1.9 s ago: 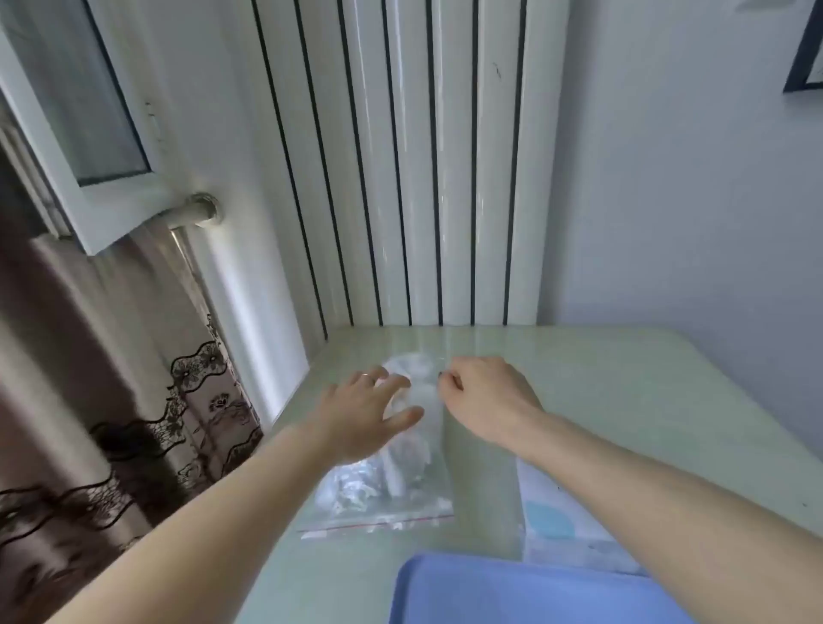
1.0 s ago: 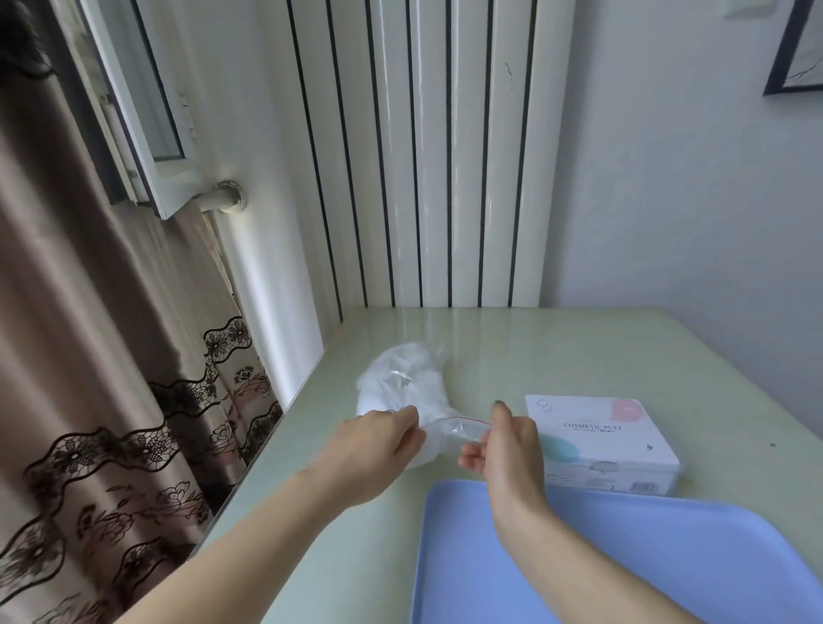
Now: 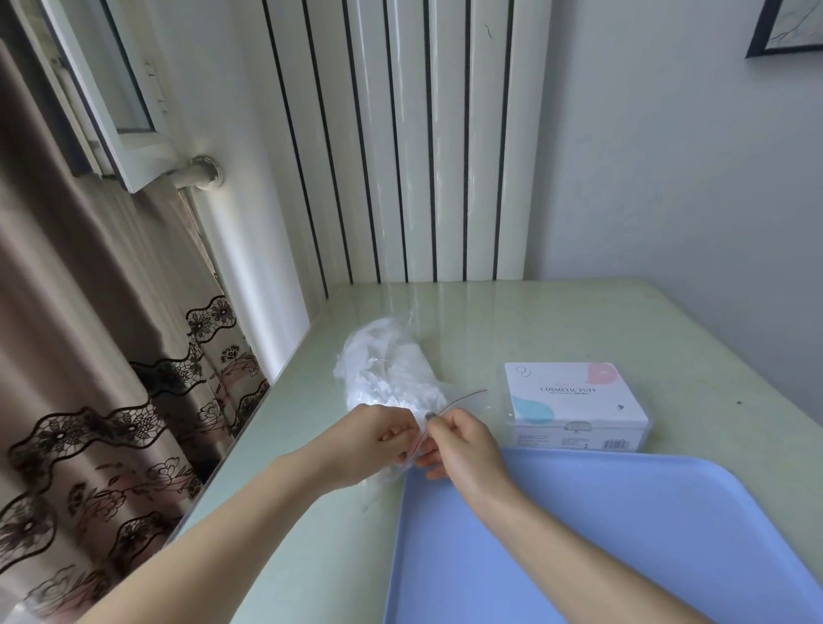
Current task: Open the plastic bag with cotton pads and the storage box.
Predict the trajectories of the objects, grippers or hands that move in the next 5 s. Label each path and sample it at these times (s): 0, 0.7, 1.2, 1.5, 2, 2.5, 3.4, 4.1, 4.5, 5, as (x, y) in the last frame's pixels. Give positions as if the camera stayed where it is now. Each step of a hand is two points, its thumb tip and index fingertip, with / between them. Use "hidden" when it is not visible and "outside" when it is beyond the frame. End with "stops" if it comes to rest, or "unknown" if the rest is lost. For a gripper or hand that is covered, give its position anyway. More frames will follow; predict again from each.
clear zip bag of cotton pads: (392, 382) (391, 384) (393, 384) (392, 381) (391, 383) (394, 374) (454, 394) stops
clear storage box with white hinged lid: (575, 407) (575, 407) (575, 407) (575, 407) (575, 407) (575, 407) (566, 406) (581, 410) (558, 409) (563, 400)
left hand: (405, 433)/(408, 454) (410, 436)/(410, 454) (425, 442)/(413, 451) (416, 436)/(407, 445) (411, 427)/(403, 435) (352, 312)/(347, 318) (543, 424)/(538, 366) (583, 401)/(546, 375) (515, 287)/(490, 290) (540, 342)/(495, 328)
right hand: (429, 419)/(427, 438) (432, 418)/(430, 440) (438, 429)/(437, 441) (439, 429)/(438, 424) (429, 420)/(431, 439) (458, 417)/(481, 432) (611, 375)/(624, 350) (611, 404)/(637, 374) (607, 414)/(622, 386) (605, 412)/(628, 378)

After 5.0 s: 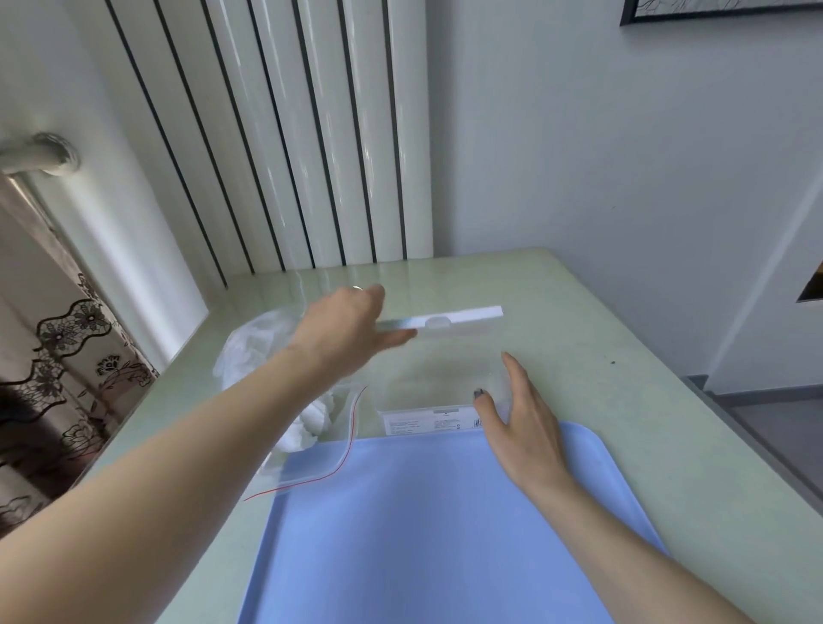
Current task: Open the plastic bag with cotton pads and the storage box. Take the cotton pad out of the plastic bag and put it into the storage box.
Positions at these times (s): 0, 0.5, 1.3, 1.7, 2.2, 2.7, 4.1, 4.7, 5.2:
clear zip bag of cotton pads: (293, 403) (293, 403) (267, 399) (279, 392) (290, 387) (280, 382) stops
clear storage box with white hinged lid: (440, 382) (439, 387) (423, 395) stops
bunch of white cotton pads: hidden hidden hidden hidden (302, 399) (317, 399) (381, 338) (413, 379) (388, 376)
left hand: (414, 324)/(367, 314) (405, 349)/(403, 326) (265, 384)/(256, 374) (268, 380)/(261, 378) (270, 368)/(266, 369) (298, 412)/(320, 347) (375, 339)/(370, 324) (371, 363)/(368, 361) (378, 373)/(372, 373)
right hand: (482, 389)/(506, 352) (483, 389)/(506, 354) (307, 433)/(292, 414) (317, 419)/(306, 404) (332, 400)/(325, 396) (352, 390)/(339, 388) (401, 336)/(404, 316) (418, 369)/(426, 348) (399, 359)/(389, 361)

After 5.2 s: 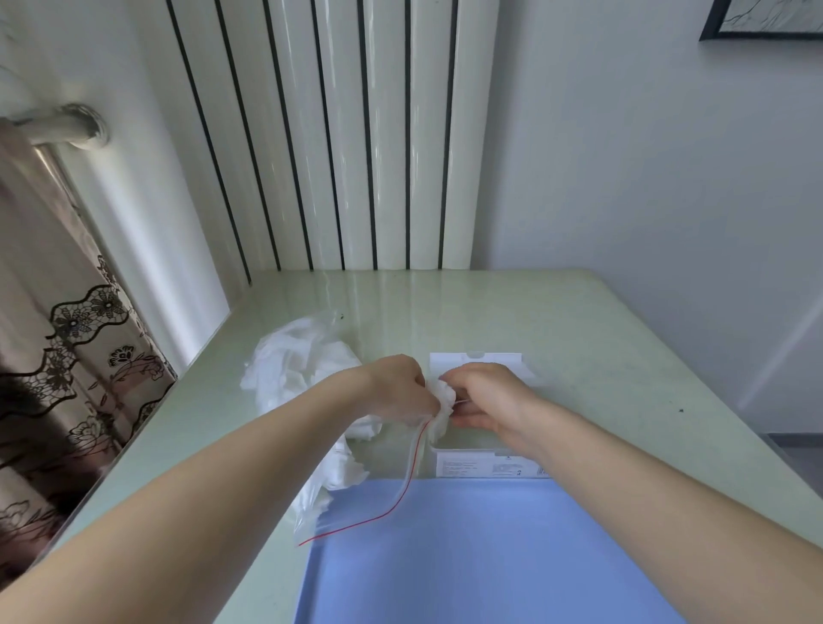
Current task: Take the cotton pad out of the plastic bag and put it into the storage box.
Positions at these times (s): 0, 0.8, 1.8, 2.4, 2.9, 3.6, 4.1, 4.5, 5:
clear zip bag of cotton pads: (311, 390) (311, 390) (323, 405) (322, 413) (311, 391) stops
bunch of white cotton pads: (440, 409) (442, 416) (439, 430) stops
bunch of white cotton pads: hidden hidden (337, 454) (427, 431) (440, 403) (438, 396) (433, 391) (431, 390) (458, 374)
left hand: (429, 405)/(417, 401) (441, 399)/(419, 365) (309, 418)/(310, 373) (329, 386)/(339, 349) (424, 415)/(434, 379) (408, 395)/(413, 377) (397, 388)/(414, 372) (425, 396)/(419, 374) (443, 370)/(449, 359)
right hand: (453, 390)/(440, 391) (456, 348)/(445, 376) (331, 465)/(327, 447) (448, 410)/(443, 408) (466, 390)/(460, 372) (473, 396)/(466, 366) (457, 398)/(451, 371) (453, 392)/(459, 363) (481, 326)/(440, 352)

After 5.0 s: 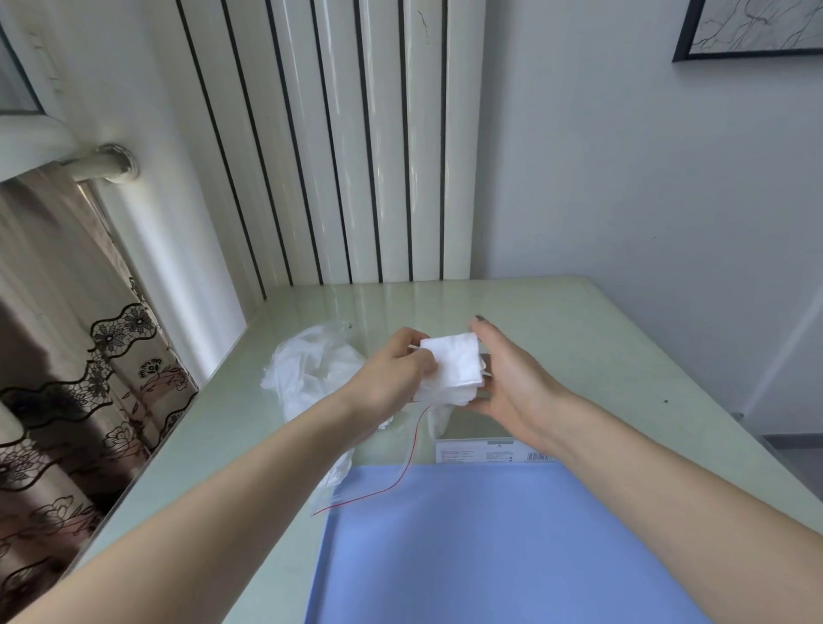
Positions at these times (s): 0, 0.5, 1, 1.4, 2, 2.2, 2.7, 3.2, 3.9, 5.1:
bunch of white cotton pads: (438, 419) (438, 419) (438, 419) (440, 407) stops
bunch of white cotton pads: (450, 367) (455, 365) (483, 359) (465, 406) (457, 408) (459, 407) (461, 406) (453, 401) stops
bunch of white cotton pads: hidden hidden hidden hidden hidden hidden hidden hidden (322, 460) (498, 369)
left hand: (435, 362)/(442, 354) (450, 357)/(458, 344) (444, 346)/(432, 341) (424, 391)/(406, 394) (446, 394)/(423, 396) (455, 388)/(419, 389) (437, 369)/(411, 382) (329, 355)/(310, 353) (313, 392)/(295, 401) (410, 352)/(400, 332)
right hand: (469, 324)/(435, 349) (454, 325)/(451, 334) (486, 344)/(497, 344) (461, 392)/(483, 370) (464, 375)/(456, 381) (477, 361)/(466, 381) (473, 353)/(463, 384) (403, 432)/(383, 438) (323, 475)/(307, 457) (505, 369)/(501, 368)

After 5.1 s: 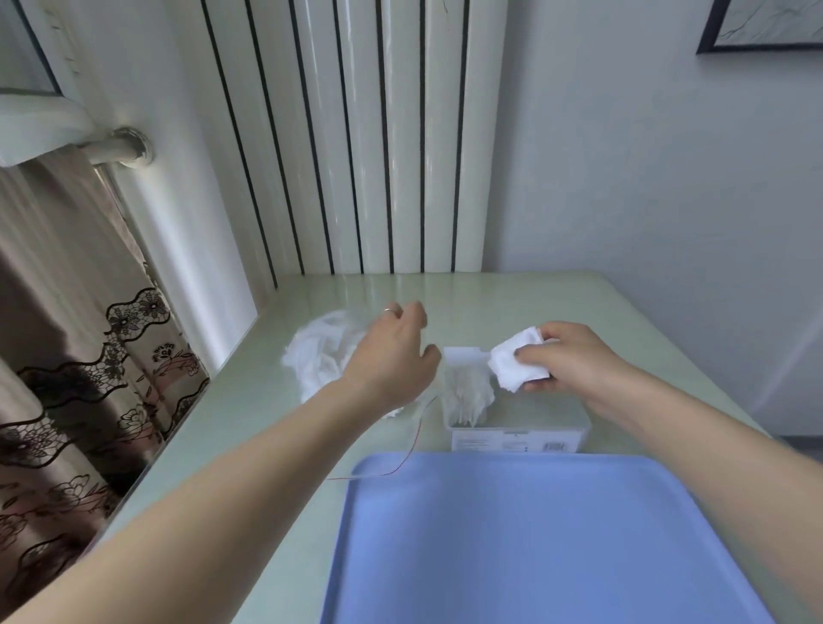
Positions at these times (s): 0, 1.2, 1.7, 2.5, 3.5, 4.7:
clear zip bag of cotton pads: (338, 376) (338, 376) (350, 386) (347, 370) (338, 359) (338, 359)
bunch of white cotton pads: (517, 359) (491, 394) stops
left hand: (430, 339)/(419, 320) (437, 342)/(430, 337) (336, 378)/(301, 372) (336, 368)/(315, 373) (454, 337)/(444, 337) (448, 354)/(452, 330)
right hand: (524, 359)/(520, 358) (502, 370)/(504, 378) (390, 459)/(360, 453) (387, 406)/(374, 371) (456, 363)/(428, 353) (456, 337)/(456, 336)

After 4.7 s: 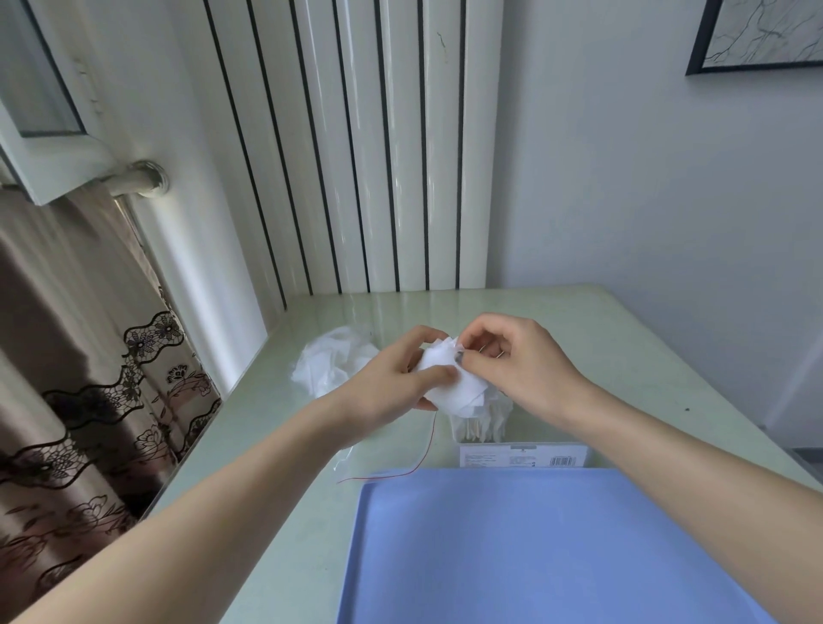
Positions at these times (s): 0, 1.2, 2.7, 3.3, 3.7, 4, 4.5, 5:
bunch of white cotton pads: (454, 377) (461, 351) (468, 361) (481, 365) (478, 361) (484, 363) (559, 394) (502, 406)
left hand: (452, 371)/(456, 348) (431, 356)/(435, 343) (450, 352)/(455, 345) (464, 357)/(473, 341) (465, 356)/(471, 345) (482, 356)/(478, 338) (464, 379)/(443, 359) (463, 395)/(445, 374)
right hand: (460, 355)/(460, 354) (479, 353)/(466, 336) (470, 348)/(476, 326) (508, 341)/(497, 344) (512, 340)/(500, 346) (492, 346)/(478, 355) (555, 381)/(563, 377) (498, 389)/(514, 381)

